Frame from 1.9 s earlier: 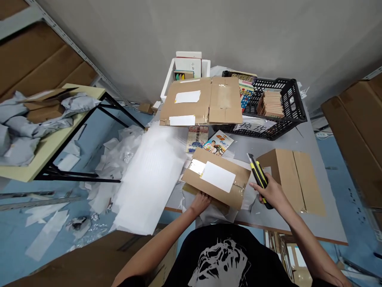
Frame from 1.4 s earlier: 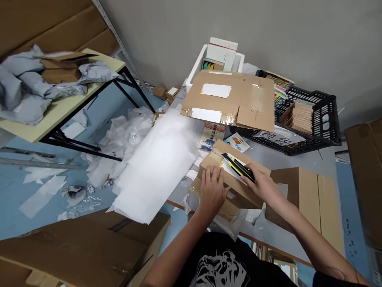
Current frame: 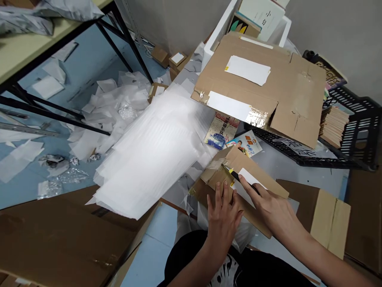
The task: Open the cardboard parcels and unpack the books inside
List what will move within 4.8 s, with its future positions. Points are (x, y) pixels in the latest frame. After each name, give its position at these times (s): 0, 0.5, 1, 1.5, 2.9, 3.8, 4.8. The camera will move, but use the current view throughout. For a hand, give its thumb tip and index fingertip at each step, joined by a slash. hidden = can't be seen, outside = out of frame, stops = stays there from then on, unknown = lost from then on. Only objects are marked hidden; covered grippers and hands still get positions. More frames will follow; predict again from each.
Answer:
cardboard box with white top label: (240, 190) (241, 190) (243, 190) (245, 191) (239, 187) hidden (246, 184)
black and yellow utility knife: (244, 182) (248, 186) (252, 192) (283, 220) (285, 235) (296, 220) (295, 228)
left hand: (240, 210)/(236, 192) (239, 211)/(235, 192) (238, 210)/(235, 192) (237, 207)/(236, 189) (232, 197)/(225, 175) unknown
right hand: (263, 198)/(237, 177) (267, 203)/(242, 180) (274, 211)/(249, 186) (315, 252)/(279, 213) (286, 248)/(285, 225) (299, 230)/(294, 211) (300, 240)/(292, 218)

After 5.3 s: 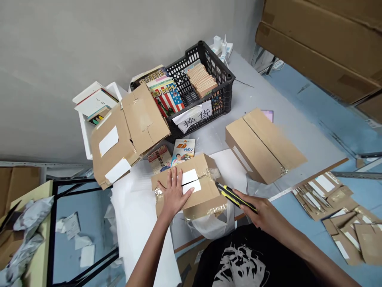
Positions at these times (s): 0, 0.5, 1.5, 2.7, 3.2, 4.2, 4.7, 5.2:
cardboard box with white top label: (189, 187) (190, 188) (181, 195) (179, 189) (178, 188) (179, 190) (178, 192) (178, 194)
black and yellow utility knife: (236, 198) (243, 191) (198, 184) (220, 195) (219, 198) (216, 202) (217, 211) (226, 217)
right hand: (241, 204)/(231, 189) (244, 192)/(238, 180) (199, 179)/(204, 175) (222, 197)/(221, 181) (223, 201)/(220, 186) (222, 209)/(218, 192) (231, 218)/(220, 198) (244, 223)/(231, 201)

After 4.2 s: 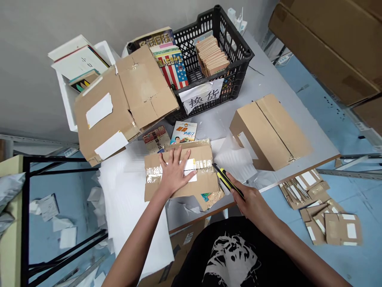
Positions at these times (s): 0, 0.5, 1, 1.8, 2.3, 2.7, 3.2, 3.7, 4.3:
cardboard box with white top label: (181, 171) (180, 173) (179, 176) (179, 185) (182, 182) (181, 182) (183, 185) (178, 192) (185, 205)
black and yellow utility knife: (228, 182) (228, 190) (239, 194) (274, 157) stops
left hand: (195, 170)/(190, 151) (196, 170)/(190, 151) (194, 170)/(189, 153) (200, 199)/(186, 180) (198, 195)/(188, 180) (199, 194)/(189, 179) (201, 200)/(190, 184) (198, 209)/(187, 192) (168, 206)/(144, 201)
right hand: (231, 191)/(226, 174) (239, 200)/(228, 181) (253, 204)/(241, 183) (199, 173)/(192, 156) (192, 170)/(184, 160) (194, 166)/(185, 161) (184, 171)/(181, 166) (141, 178)/(149, 172) (161, 167)/(177, 165)

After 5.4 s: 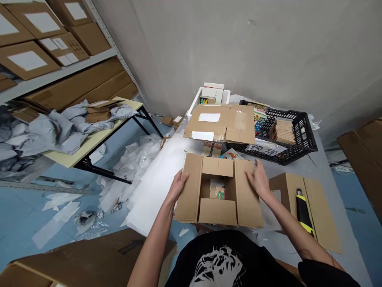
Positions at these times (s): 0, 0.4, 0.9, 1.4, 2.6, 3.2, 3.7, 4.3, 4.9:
cardboard box with white top label: (218, 191) (221, 191) (251, 199) (223, 101) (215, 122) (219, 136) (219, 138) (223, 146) (227, 145)
left hand: (192, 173)/(193, 168) (205, 172)/(206, 166) (206, 191)/(213, 168) (203, 118)/(191, 104) unknown
right hand: (244, 170)/(249, 162) (226, 168)/(220, 156) (286, 160)/(276, 161) (290, 109)/(280, 109) (243, 144)/(239, 132) (248, 165)/(243, 150) (241, 120)/(235, 117) (230, 128)/(233, 132) (237, 134)/(242, 142)

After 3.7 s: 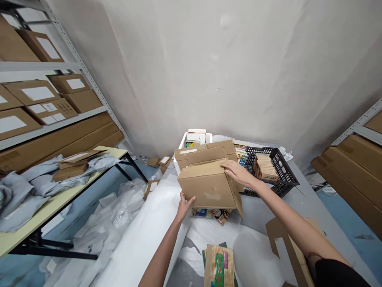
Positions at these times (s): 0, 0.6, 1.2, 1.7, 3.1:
cardboard box with white top label: (209, 187) (214, 194) (218, 193) (216, 193) (206, 191)
flattened cardboard with two white labels: (206, 154) (206, 154) (206, 154) (206, 154) (223, 163)
left hand: (194, 196)/(186, 189) (197, 201)/(190, 191) (189, 190)/(193, 184) (215, 181)/(208, 186) (192, 173)/(191, 173)
right hand: (226, 170)/(220, 166) (218, 175)/(222, 178) (226, 180)/(232, 187) (223, 184)/(229, 190) (235, 199)/(238, 198)

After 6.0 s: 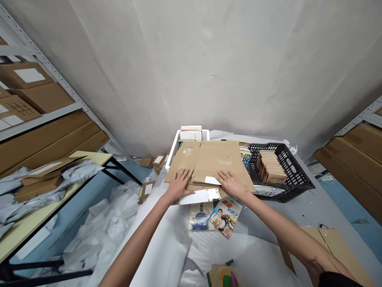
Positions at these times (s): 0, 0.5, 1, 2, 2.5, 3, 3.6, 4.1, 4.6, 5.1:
cardboard box with white top label: (210, 163) (207, 172) (204, 166) (210, 166) stops
black and yellow utility knife: (334, 272) (334, 272) (334, 272) (334, 272) (334, 272) (334, 272) (276, 266) (279, 277) (299, 244) outside
plain-topped cardboard box with side label: (322, 255) (322, 255) (322, 255) (342, 273) (355, 252) outside (286, 285) (277, 276) (278, 284) outside
left hand: (195, 193)/(193, 171) (190, 198)/(199, 186) (180, 189)/(193, 178) (320, 260)/(303, 241) (330, 234)/(316, 213) (269, 269)/(258, 242) outside/(277, 276) outside/(276, 270) outside/(276, 268) outside/(241, 269)
right hand: (223, 185)/(214, 175) (231, 191)/(219, 187) (219, 191)/(212, 180) (361, 278)/(364, 273) (379, 282)/(372, 258) unknown

